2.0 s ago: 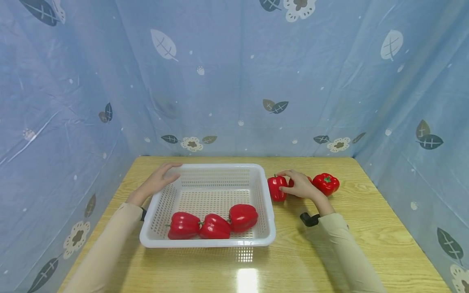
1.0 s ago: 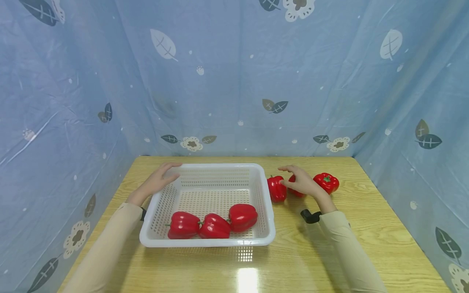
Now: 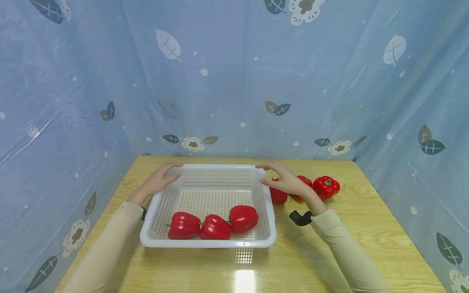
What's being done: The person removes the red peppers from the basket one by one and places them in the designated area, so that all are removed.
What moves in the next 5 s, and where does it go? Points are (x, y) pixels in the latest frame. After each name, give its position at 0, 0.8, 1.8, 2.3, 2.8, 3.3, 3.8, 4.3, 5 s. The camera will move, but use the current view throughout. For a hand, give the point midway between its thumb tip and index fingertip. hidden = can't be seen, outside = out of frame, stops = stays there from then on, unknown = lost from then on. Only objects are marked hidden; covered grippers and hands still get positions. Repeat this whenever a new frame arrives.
red bell pepper: (244, 218) (244, 218) (244, 218) (243, 219) (243, 217) (243, 213) (245, 206) (254, 197) (276, 189)
right hand: (260, 175) (241, 198) (236, 215) (237, 218) (237, 216) (238, 212) (242, 205) (253, 196) (278, 187)

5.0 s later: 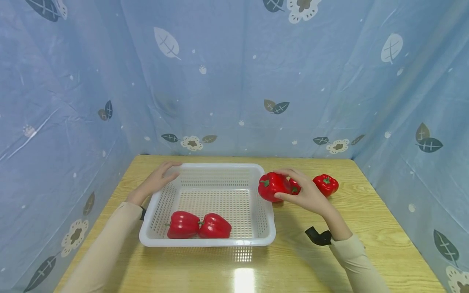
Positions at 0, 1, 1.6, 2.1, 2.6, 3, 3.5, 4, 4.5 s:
red bell pepper: (275, 187) (300, 195) (312, 200) (321, 205) (330, 210) (334, 211) stops
right hand: (276, 185) (303, 193) (316, 197) (324, 202) (331, 206) (335, 207) (338, 205) (334, 199) (321, 190)

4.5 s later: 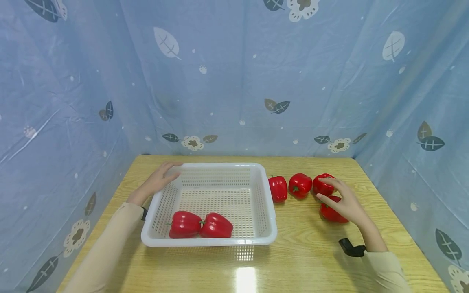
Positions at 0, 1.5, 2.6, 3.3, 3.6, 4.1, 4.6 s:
right hand: (322, 190) (275, 173) (235, 181) (213, 203) (212, 213) (213, 222) (214, 226)

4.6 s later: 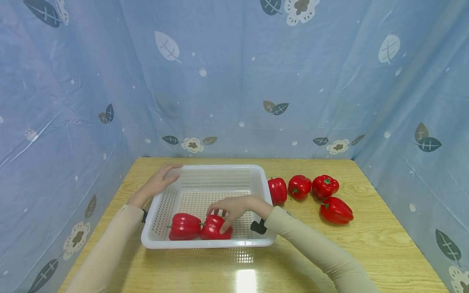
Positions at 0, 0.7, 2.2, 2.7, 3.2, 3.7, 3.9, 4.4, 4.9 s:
red bell pepper: (216, 228) (217, 228) (227, 210) (240, 200) (256, 192) (271, 188) (277, 188) (291, 193) (300, 202)
right hand: (214, 227) (215, 227) (229, 206) (243, 196) (261, 188) (278, 183) (283, 184) (297, 188) (306, 198)

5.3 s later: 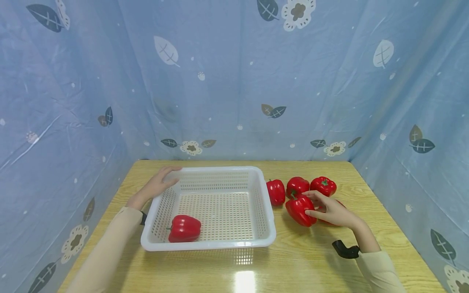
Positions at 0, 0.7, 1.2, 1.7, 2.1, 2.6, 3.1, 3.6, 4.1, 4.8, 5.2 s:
right hand: (307, 207) (309, 211) (311, 209) (309, 201) (300, 192) (281, 186) (260, 184) (239, 186) (221, 189) (197, 203) (190, 209)

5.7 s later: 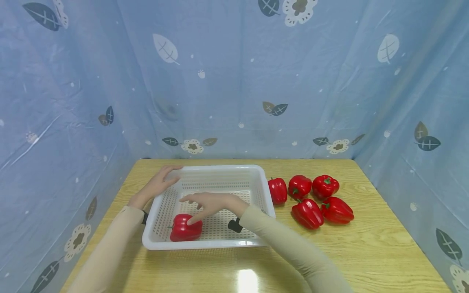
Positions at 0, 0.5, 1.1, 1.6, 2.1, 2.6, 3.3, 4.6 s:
red bell pepper: (186, 227) (186, 227) (186, 227) (187, 227) (191, 223) (198, 215) (209, 204) (246, 187)
right hand: (183, 214) (179, 218) (176, 225) (178, 229) (183, 223) (190, 215) (203, 202) (247, 183)

